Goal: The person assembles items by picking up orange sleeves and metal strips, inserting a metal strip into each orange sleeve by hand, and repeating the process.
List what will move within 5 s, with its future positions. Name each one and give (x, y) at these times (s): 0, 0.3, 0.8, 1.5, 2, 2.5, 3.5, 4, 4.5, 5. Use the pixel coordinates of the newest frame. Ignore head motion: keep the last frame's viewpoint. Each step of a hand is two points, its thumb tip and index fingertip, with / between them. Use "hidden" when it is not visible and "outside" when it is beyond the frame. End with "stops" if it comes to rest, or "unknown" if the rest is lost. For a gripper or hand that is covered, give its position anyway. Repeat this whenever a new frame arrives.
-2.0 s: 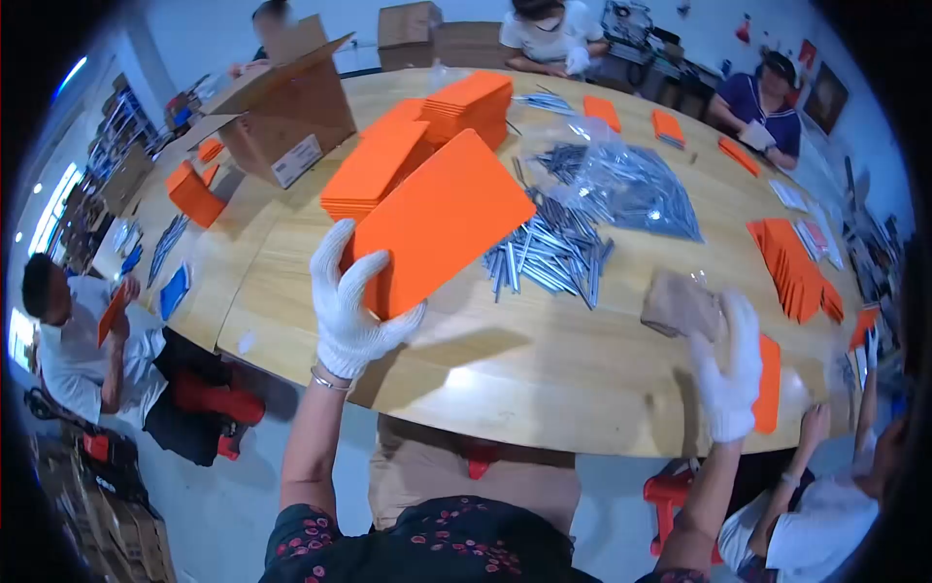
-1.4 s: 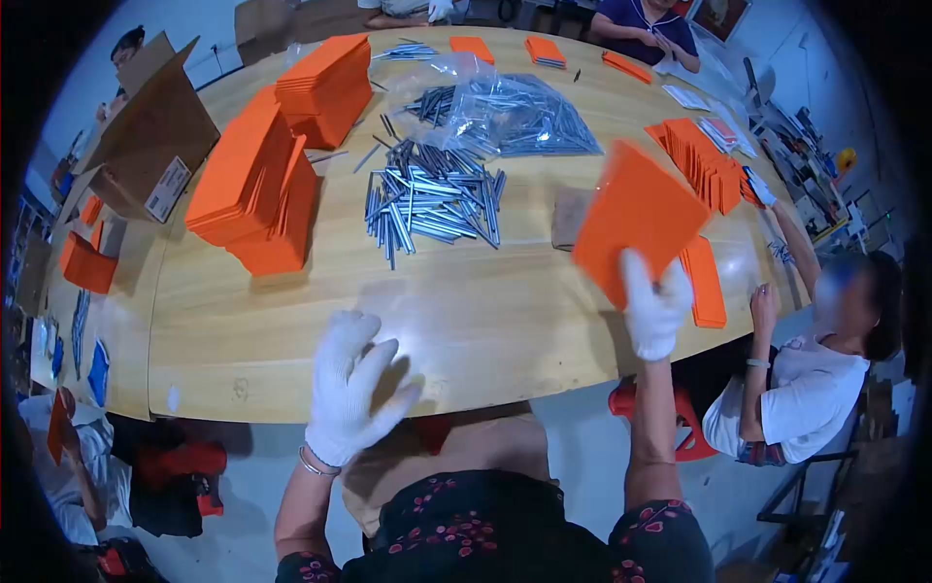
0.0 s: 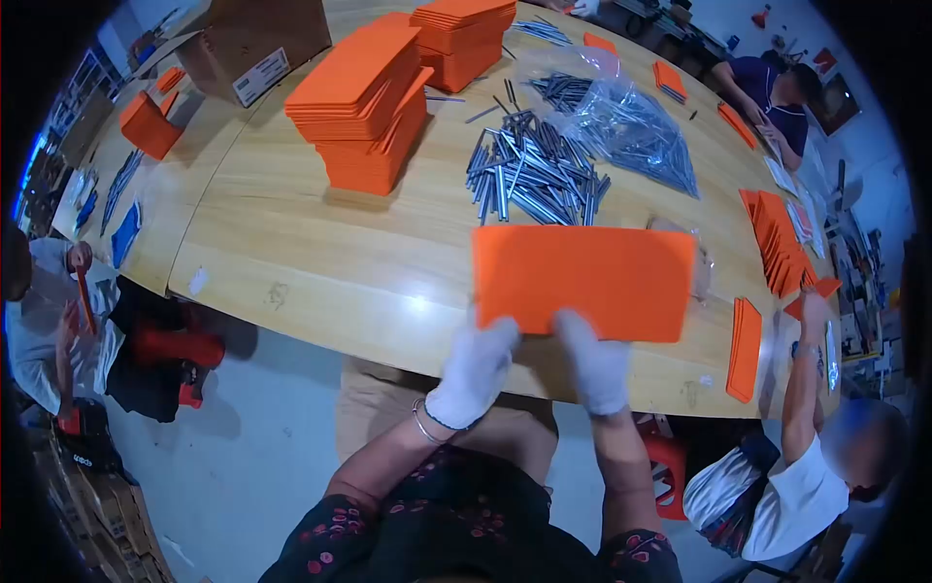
orange sleeve: (582, 283) (427, 289) (422, 324) (436, 337) (449, 343) (438, 349) (448, 367) (451, 390) (445, 428) (442, 446)
metal strip: hidden hidden (531, 168) (507, 247) (507, 269) (495, 276) (488, 311) (471, 343) (452, 375) (439, 396)
left hand: (521, 344)/(515, 309) (355, 289)/(362, 276) (383, 295)/(390, 287) (405, 303)/(410, 296) (426, 313)/(423, 305) (421, 323)/(415, 316) (442, 347)/(433, 349) (448, 366)/(443, 360) (449, 404)/(438, 397) (447, 423)/(435, 412)
right hand: (568, 316)/(575, 295) (535, 205)/(541, 190) (528, 172)/(533, 166) (511, 258)/(504, 237) (506, 279)/(497, 259) (494, 288)/(485, 270) (501, 322)/(493, 311) (478, 348)/(474, 339) (454, 377)/(453, 370) (446, 401)/(441, 394)

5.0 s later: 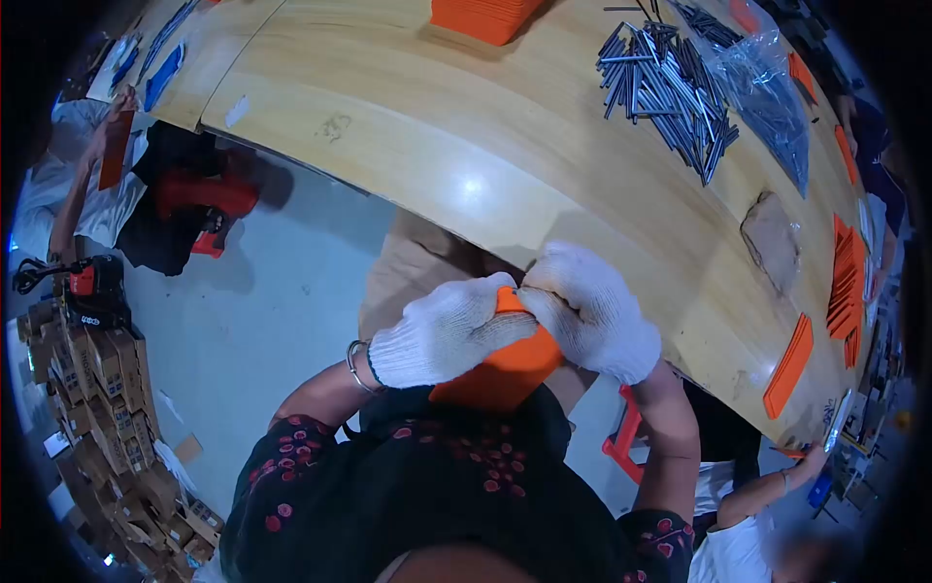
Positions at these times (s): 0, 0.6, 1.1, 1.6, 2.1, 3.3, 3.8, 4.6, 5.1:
orange sleeve: (502, 356) (496, 366) (498, 363) (503, 364) (516, 362) (529, 363) (522, 349) (534, 372) (543, 354)
metal strip: (524, 293) (519, 295) (515, 296) (543, 302) (548, 296) (562, 299) (553, 294) (566, 309) (553, 270)
left hand: (519, 329)/(505, 310) (513, 333)/(500, 314) (515, 313)/(515, 306) (519, 290)/(522, 292) (523, 280)/(520, 290) (538, 289)/(540, 289) (511, 299)/(511, 298) (515, 299)/(520, 299) (502, 261)/(518, 251)
right hand: (530, 301)/(528, 291) (517, 305)/(514, 297) (525, 289)/(519, 274) (538, 338)/(530, 330) (553, 322)/(542, 321) (557, 321)/(549, 317) (558, 313)/(551, 309) (568, 357)/(562, 327) (555, 402)/(554, 338)

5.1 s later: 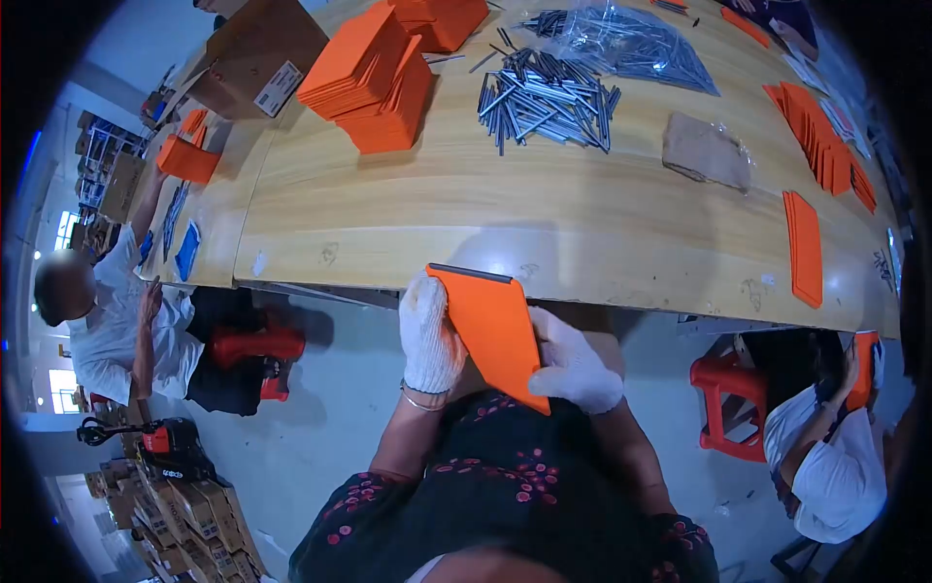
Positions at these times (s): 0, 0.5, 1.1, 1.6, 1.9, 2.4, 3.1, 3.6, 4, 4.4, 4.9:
orange sleeve: (492, 332) (513, 378) (516, 371) (505, 370) (509, 369) (568, 324) (807, 236) (808, 245) stops
orange sleeve: (344, 51) (344, 51) (344, 51) (344, 51) (344, 51) (344, 51) (346, 36) (369, 20) (487, 74) (768, 115) (750, 123)
metal strip: (470, 273) (507, 313) (512, 304) (513, 299) (516, 298) (564, 234) hidden hidden hidden hidden hidden
left hand: (434, 282)/(445, 273) (496, 328)/(500, 321) (503, 317)/(507, 313) (500, 313)/(507, 310) (505, 311)/(512, 307) (542, 259)/(552, 250) (364, 60)/(319, 67) (390, 102)/(330, 54) (486, 189)/(439, 113) (502, 213)/(479, 162) (525, 227)/(524, 209)
right hand: (522, 367)/(504, 322) (534, 342)/(524, 347) (536, 318)/(530, 333) (533, 314)/(521, 326) (538, 316)/(526, 320) (606, 384)/(549, 335) (804, 246)/(826, 254) (792, 196)/(801, 175) (530, 124)/(498, 91) (747, 124)/(755, 126) (738, 126)/(746, 154)

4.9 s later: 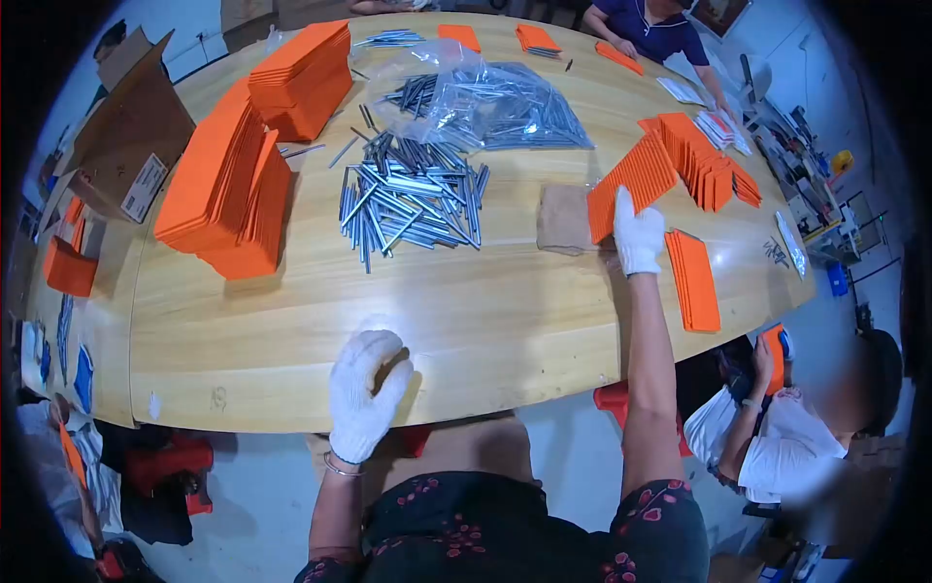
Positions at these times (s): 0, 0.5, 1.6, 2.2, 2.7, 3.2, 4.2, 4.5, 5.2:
orange sleeve: (632, 185) (630, 188) (329, 403) (341, 398) (345, 395) (345, 395) (334, 425) (343, 431) (380, 458)
metal strip: hidden hidden (369, 247) (367, 314) (367, 320) (368, 319) (366, 329) (371, 326) (377, 402)
left hand: (406, 367)/(401, 348) (404, 368)/(400, 351) (308, 389)/(313, 373) (318, 384)/(322, 373) (316, 384)/(319, 372) (317, 383)/(319, 369) (313, 410)/(312, 401) (321, 420)/(320, 409) (368, 442)/(369, 432)
right hand: (619, 191)/(627, 215) (622, 193)/(624, 219) (384, 257)/(366, 249) (379, 320)/(354, 302) (378, 326)/(357, 312) (380, 327)/(358, 314) (378, 338)/(363, 327) (382, 341)/(368, 332) (383, 406)/(384, 399)

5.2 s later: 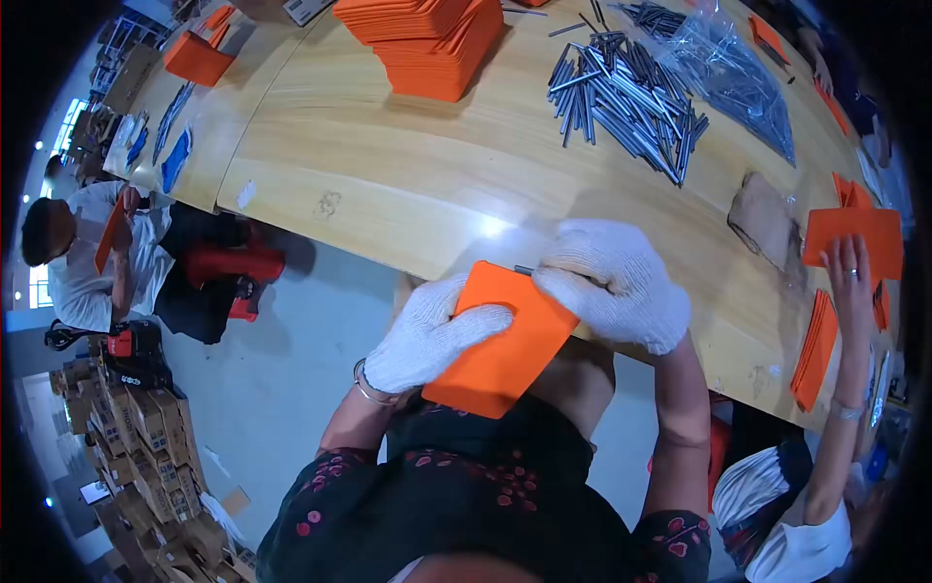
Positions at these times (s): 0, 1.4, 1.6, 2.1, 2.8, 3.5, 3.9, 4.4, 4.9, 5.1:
orange sleeve: (499, 340) (495, 404) (494, 406) (491, 409) (513, 399) (509, 391) (506, 389) (506, 394) (516, 362) (596, 357)
metal strip: (542, 275) (511, 329) (510, 330) (513, 332) (535, 325) (536, 322) (537, 321) (536, 320) (525, 276) (619, 256)
left hand: (499, 315)/(498, 305) (501, 378)/(505, 362) (500, 372)/(505, 361) (481, 320)/(486, 331) (506, 311)/(509, 320) (491, 329)/(497, 333) (493, 328)/(498, 332) (490, 330)/(498, 332) (485, 309)/(500, 302) (565, 277)/(574, 287)
right hand: (548, 282)/(551, 275) (496, 335)/(513, 335) (506, 340)/(513, 339) (531, 378)/(525, 375) (544, 344)/(534, 349) (547, 341)/(538, 348) (550, 337)/(537, 337) (541, 349)/(535, 339) (512, 387)/(500, 354) (585, 402)/(552, 349)

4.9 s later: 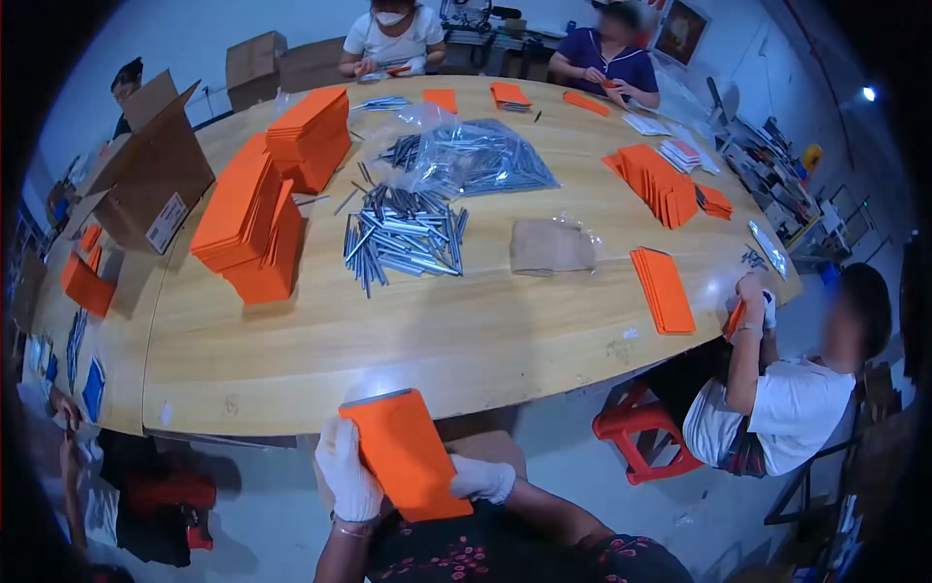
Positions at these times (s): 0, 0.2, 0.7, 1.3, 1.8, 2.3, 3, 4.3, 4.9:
orange sleeve: (405, 456) (446, 418) (668, 271) (662, 284) stops
orange sleeve: (230, 197) (230, 197) (230, 197) (239, 175) (313, 230) (456, 336) (589, 213) (375, 393) (375, 391)
metal strip: (377, 396) (420, 348) hidden hidden hidden hidden hidden hidden hidden
left hand: (355, 425)/(363, 417) (381, 377)/(392, 380) (240, 205)/(204, 199) (253, 203)/(219, 189) (294, 321)/(250, 262) (453, 410)/(424, 337) (399, 389)/(392, 365) (339, 372)/(342, 361) (342, 374)/(345, 363)
right hand: (421, 479)/(402, 464) (470, 455)/(428, 436) (659, 290)/(692, 292) (656, 293)/(679, 301) (600, 317)/(610, 280) (485, 342)/(487, 331) (579, 220)/(585, 243) (376, 244)/(368, 234) (359, 259)/(352, 253)

